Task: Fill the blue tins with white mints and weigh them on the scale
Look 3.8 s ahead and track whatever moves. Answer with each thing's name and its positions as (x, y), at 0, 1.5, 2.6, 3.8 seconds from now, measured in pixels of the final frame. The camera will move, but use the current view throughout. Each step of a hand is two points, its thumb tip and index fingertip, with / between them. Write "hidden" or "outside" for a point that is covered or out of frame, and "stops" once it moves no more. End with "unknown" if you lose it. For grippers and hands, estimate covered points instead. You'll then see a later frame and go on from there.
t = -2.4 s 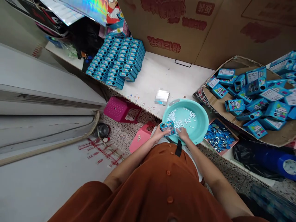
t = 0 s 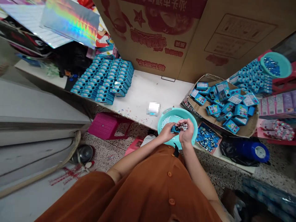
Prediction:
blue mint tin: (175, 129) (154, 113) (168, 130) (152, 103)
handful of white mints: hidden hidden (177, 129) (181, 146)
left hand: (179, 133)/(179, 127) (157, 117)/(155, 112) (167, 132)/(173, 129) (150, 110)/(147, 101)
right hand: (189, 119)/(182, 123) (162, 122)/(163, 123) (187, 123)/(180, 127) (187, 140)/(185, 144)

